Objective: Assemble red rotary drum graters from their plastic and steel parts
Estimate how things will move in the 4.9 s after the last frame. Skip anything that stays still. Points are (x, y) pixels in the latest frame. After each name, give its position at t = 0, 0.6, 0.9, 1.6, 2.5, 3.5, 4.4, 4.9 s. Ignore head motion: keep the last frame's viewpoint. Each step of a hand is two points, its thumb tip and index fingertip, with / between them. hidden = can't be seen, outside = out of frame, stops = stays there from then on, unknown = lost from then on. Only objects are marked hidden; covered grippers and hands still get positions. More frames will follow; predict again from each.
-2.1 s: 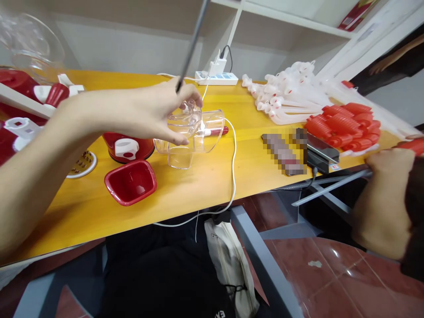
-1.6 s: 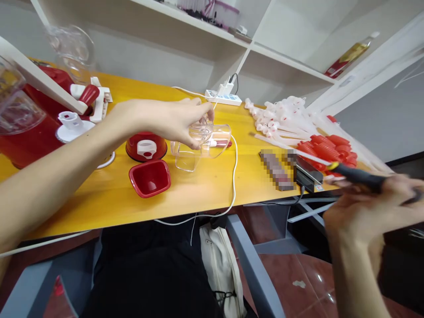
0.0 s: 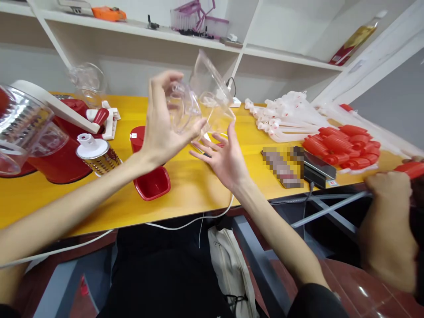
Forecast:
clear plastic grater housing: (200, 99) (212, 136) (204, 140) (193, 160) (192, 164) stops
red food pusher: (153, 184) (153, 184) (153, 184) (135, 170) (194, 123) hidden (197, 118) (195, 130)
left hand: (212, 123)/(189, 80) (193, 159)/(204, 124) (180, 168)/(192, 125) (141, 183)/(129, 147) (181, 131)/(203, 106) unknown
right hand: (232, 119)/(209, 132) (220, 114)/(205, 122) (209, 123)/(200, 122) (190, 165)/(189, 141) (190, 164)/(181, 129) (189, 163)/(183, 127) (189, 162)/(182, 135) (189, 164)/(182, 133)

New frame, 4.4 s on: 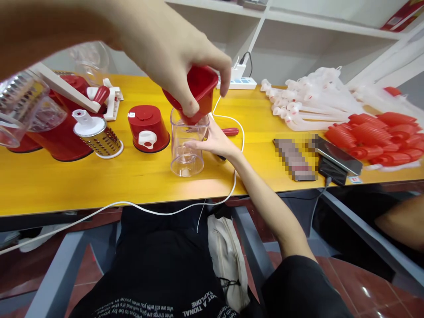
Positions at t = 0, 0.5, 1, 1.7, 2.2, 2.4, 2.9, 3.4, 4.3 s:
clear plastic grater housing: (188, 145) (187, 146) (188, 153) (186, 142) (191, 137) (198, 121) (164, 119) (153, 114) (146, 115)
red food pusher: (195, 93) (193, 108) (191, 121) (187, 116) (204, 104) (219, 79) (168, 62) (144, 65) (136, 60)
red suction base with white knob: (148, 128) (148, 128) (148, 128) (147, 132) (145, 143) (150, 146) (153, 155) (149, 155) (153, 157)
right hand: (184, 144)/(181, 114) (184, 145)/(180, 112) (184, 146)/(183, 115) (184, 135)/(194, 89) (194, 116)/(218, 112) (210, 91)/(246, 86) (171, 79)/(209, 66) (153, 83)/(182, 62) (164, 88)/(169, 68)

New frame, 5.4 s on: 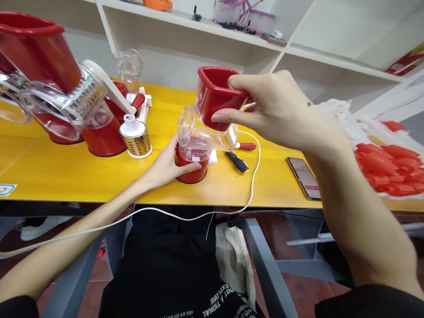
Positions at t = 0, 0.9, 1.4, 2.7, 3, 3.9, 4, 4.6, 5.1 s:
clear plastic grater housing: (204, 131) (204, 130) (201, 132) (215, 121) (199, 121) (195, 135) (194, 135) (193, 123) (205, 130)
red food pusher: (219, 96) (219, 94) (218, 93) (234, 67) (223, 83) (205, 95) (204, 95) (201, 89) (211, 88)
left hand: (202, 165)/(192, 133) (203, 166)/(203, 136) (205, 165)/(203, 136) (206, 153)/(203, 126) (205, 158)/(178, 137) (201, 172)/(204, 140) (198, 172)/(206, 141) (200, 170)/(196, 139) (200, 159)/(194, 137)
right hand: (211, 117)/(231, 115) (226, 126)/(232, 112) (197, 136)/(241, 70) (230, 125)/(245, 52) (211, 123)/(236, 70) (211, 136)/(207, 76) (209, 133)/(208, 77) (190, 121)/(214, 85) (199, 130)/(213, 83)

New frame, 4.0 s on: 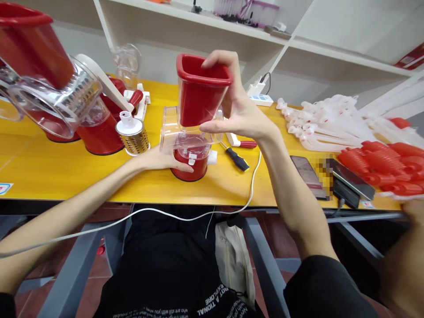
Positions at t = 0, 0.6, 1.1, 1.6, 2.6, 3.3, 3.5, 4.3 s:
clear plastic grater housing: (190, 133) (190, 121) (201, 128) (200, 130) (196, 130) (198, 129) (197, 128) (196, 116)
red food pusher: (200, 90) (198, 84) (207, 82) (209, 83) (209, 85) (210, 84) (211, 82) (207, 76)
left hand: (196, 171)/(205, 139) (198, 169)/(195, 137) (198, 158)/(192, 135) (195, 165)/(192, 132) (197, 165)/(194, 132) (195, 164)/(194, 136) (193, 165)/(194, 137) (203, 156)/(188, 123)
right hand: (206, 131)/(205, 71) (186, 118)/(211, 79) (195, 127)/(210, 78) (198, 128)/(209, 82) (191, 117)/(212, 82) (191, 118)/(217, 78) (188, 118)/(217, 77) (210, 94)/(211, 77)

